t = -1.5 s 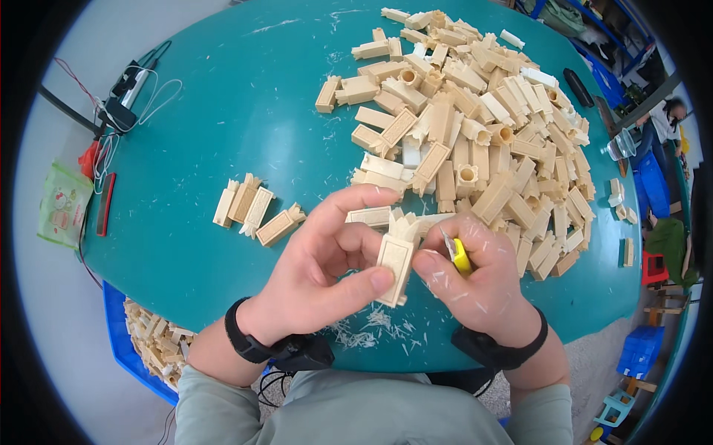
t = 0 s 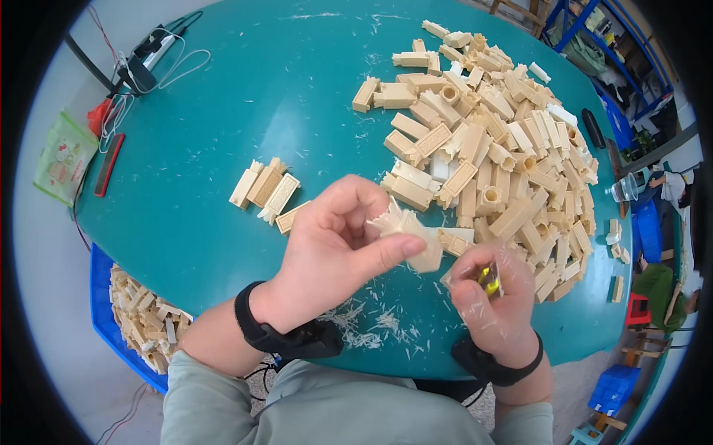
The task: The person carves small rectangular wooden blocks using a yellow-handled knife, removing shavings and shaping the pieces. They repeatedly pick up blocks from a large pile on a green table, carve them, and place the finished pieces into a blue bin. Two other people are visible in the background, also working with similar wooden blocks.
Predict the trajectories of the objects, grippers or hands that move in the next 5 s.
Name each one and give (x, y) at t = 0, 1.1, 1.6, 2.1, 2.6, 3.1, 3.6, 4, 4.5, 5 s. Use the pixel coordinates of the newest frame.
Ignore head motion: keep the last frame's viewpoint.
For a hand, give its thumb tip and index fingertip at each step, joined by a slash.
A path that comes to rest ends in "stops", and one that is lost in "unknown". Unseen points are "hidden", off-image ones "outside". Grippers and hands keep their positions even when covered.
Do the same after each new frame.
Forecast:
yellow-handled knife: (488, 279) (455, 282) (461, 274) (464, 249) (469, 248) (469, 246) (465, 247) (466, 240) (451, 256) (454, 269)
cream carved block: (410, 237) (432, 225) (439, 237) hidden hidden hidden hidden (276, 231) stops
tan carved block: (292, 218) (292, 218) (292, 218) (305, 213) (326, 202) (352, 252) (327, 229) (308, 210) stops
ivory carved block: (392, 221) (392, 221) (392, 221) (392, 221) (392, 221) (392, 221) (392, 221) (400, 221) (414, 250) (399, 242)
left hand: (412, 250)/(386, 217) (403, 277)/(408, 263) (397, 262)/(400, 249) (301, 219)/(301, 200) (326, 201)/(320, 163) (344, 244)/(343, 204) (298, 201)/(294, 192) (382, 235)/(402, 208) (412, 276)/(410, 218) (405, 266)/(404, 221)
right hand: (443, 294)/(459, 272) (422, 290)/(447, 282) (435, 286)/(451, 279) (462, 255)/(459, 262) (463, 255)/(461, 264) (463, 256)/(460, 265) (462, 255)/(456, 263) (463, 250)/(459, 258) (448, 264)/(450, 266) (433, 280)/(443, 279)

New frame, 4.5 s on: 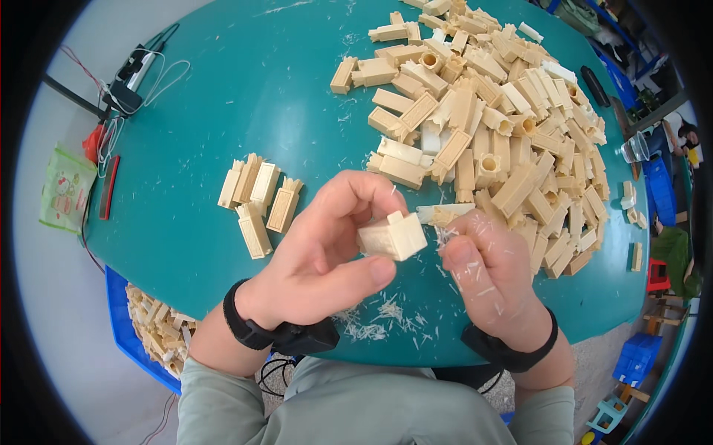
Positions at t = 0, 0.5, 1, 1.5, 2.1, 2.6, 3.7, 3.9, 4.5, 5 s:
yellow-handled knife: (447, 237) (451, 252) (452, 258) (454, 260) (462, 261) (457, 267) (462, 256) (460, 263) (477, 218) (460, 243)
ivory carved block: (392, 237) (380, 228) (380, 236) (387, 251) (391, 255) (391, 259) (382, 243) (391, 249) (408, 304) (392, 238)
left hand: (396, 265)/(392, 199) (396, 252)/(386, 203) (397, 261)/(373, 215) (400, 273)/(381, 232) (404, 285)/(392, 229) (404, 282)/(395, 234) (407, 277)/(386, 215) (405, 285)/(388, 215) (403, 344)/(407, 279) (394, 256)/(390, 219)
right hand: (442, 247)/(449, 248) (426, 267)/(442, 263) (420, 269)/(444, 264) (421, 271)/(449, 266) (433, 277)/(455, 266) (418, 284)/(455, 273) (437, 275)/(452, 260) (430, 284)/(450, 267) (452, 229)/(468, 227) (438, 253)/(451, 260)

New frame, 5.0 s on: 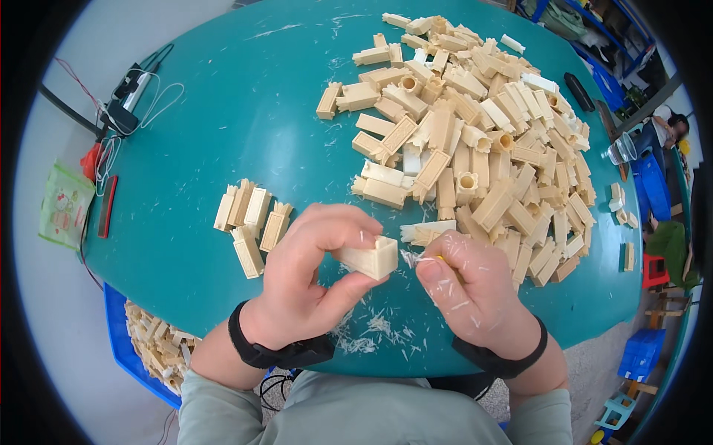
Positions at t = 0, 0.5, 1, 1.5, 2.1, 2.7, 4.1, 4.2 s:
yellow-handled knife: (438, 259) (449, 253) (471, 267) (465, 268) (470, 266) (433, 270) (430, 250) (432, 248)
ivory carved block: (370, 257) (391, 289) (377, 271) (369, 239) (402, 277) (401, 230) (264, 206) (254, 204)
left hand: (376, 273)/(369, 240) (387, 294)/(385, 273) (387, 291)/(389, 249) (372, 259)/(347, 211) (392, 301)/(405, 223) (368, 267)/(368, 245) (249, 209)/(236, 176) (234, 198)/(226, 167)
right hand: (416, 269)/(431, 275) (419, 248)/(441, 258) (425, 270)/(426, 243) (417, 277)/(430, 262) (421, 271)/(428, 259) (411, 285)/(423, 280) (424, 261)/(429, 270) (426, 258)/(430, 268)

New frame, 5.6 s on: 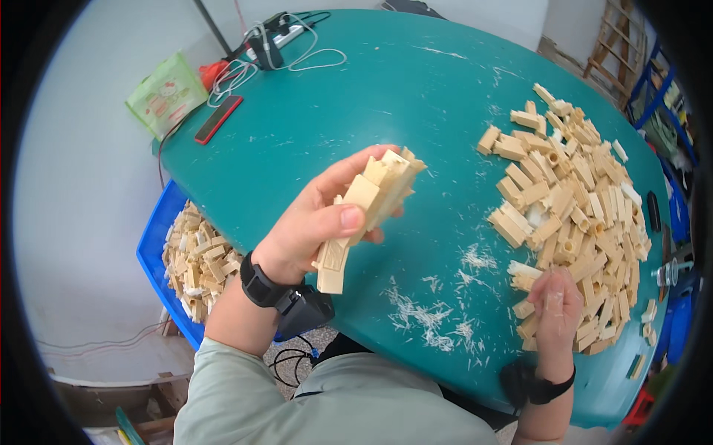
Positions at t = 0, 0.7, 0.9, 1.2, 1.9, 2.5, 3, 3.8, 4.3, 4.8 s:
yellow-handled knife: hidden (551, 299) (553, 296) (556, 298) (587, 299) (623, 299) (606, 290) (568, 294) (567, 297) (565, 307)
bunch of carved blocks: (365, 211) (210, 242) (190, 246) (149, 230) hidden hidden hidden hidden hidden hidden
tan patterned block: hidden hidden hidden hidden hidden (544, 344) (539, 307) (534, 283) (535, 291) (538, 276)
left hand: (362, 213)/(386, 151) (188, 259)/(241, 167) (174, 265)/(216, 172) (150, 217)/(147, 178) (233, 170)/(234, 148) (528, 348)/(547, 334) (518, 303)/(534, 291) (531, 295)/(541, 246) (534, 304)/(550, 259) (528, 286)/(527, 254)
right hand: (553, 275)/(538, 294) (571, 264)/(551, 283) (571, 262)/(553, 282) (573, 262)/(556, 279) (546, 284)/(534, 289) (649, 283)/(615, 288) (630, 266)/(600, 278) (542, 294)/(543, 275) (538, 298)/(548, 273) (534, 307)/(549, 280)

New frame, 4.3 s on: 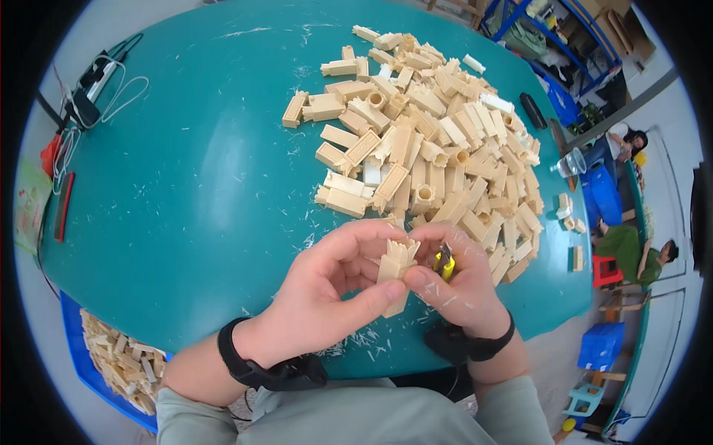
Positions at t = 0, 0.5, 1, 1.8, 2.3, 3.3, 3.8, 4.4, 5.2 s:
yellow-handled knife: (444, 263) (445, 277) (455, 262) (413, 286) (413, 286) (460, 254) (432, 275) (415, 283) (422, 258)
tan patterned block: (396, 274) (389, 259) (393, 251) (386, 229) (385, 230) (399, 251) (360, 263) (349, 274) (393, 327)
left hand: (397, 293)/(399, 231) (380, 276)/(360, 243) (359, 271)/(362, 258) (360, 285)/(369, 266) (363, 287)/(369, 270) (368, 288)/(368, 266) (379, 294)/(377, 245) (366, 290)/(342, 254) (397, 336)/(397, 311)
right hand: (403, 279)/(407, 242) (402, 292)/(410, 254) (411, 269)/(421, 235) (381, 298)/(407, 286) (382, 299)/(408, 287) (420, 259)/(424, 237) (399, 294)/(403, 256) (387, 295)/(406, 287) (399, 260)/(412, 263)

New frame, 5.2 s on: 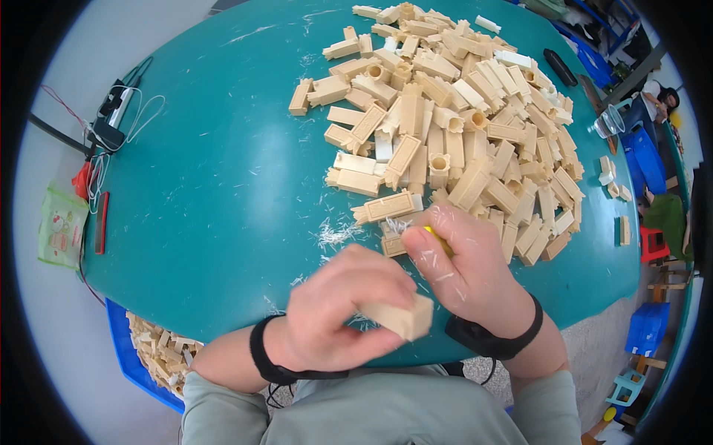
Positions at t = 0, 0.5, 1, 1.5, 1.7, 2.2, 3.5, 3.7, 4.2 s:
yellow-handled knife: (435, 236) (436, 259) (430, 264) (447, 223) (435, 237) (436, 264) (431, 247) (431, 251) (445, 225)
tan patterned block: (399, 315) (358, 264) (355, 270) (370, 265) (361, 259) (366, 262) (367, 253) (371, 254) (364, 259)
left hand: (408, 324)/(399, 297) (380, 290)/(365, 244) (375, 293)/(364, 251) (381, 298)/(381, 243) (392, 307)/(375, 226) (381, 290)/(365, 228) (371, 264)/(359, 246) (372, 264)/(366, 250) (374, 273)/(362, 245)
right hand: (406, 239)/(426, 242) (406, 279)/(424, 265) (395, 285)/(421, 260) (426, 237)/(433, 236) (416, 257)/(425, 248) (405, 289)/(429, 269) (408, 264)/(423, 261) (403, 263)/(430, 261) (417, 235)/(433, 235)

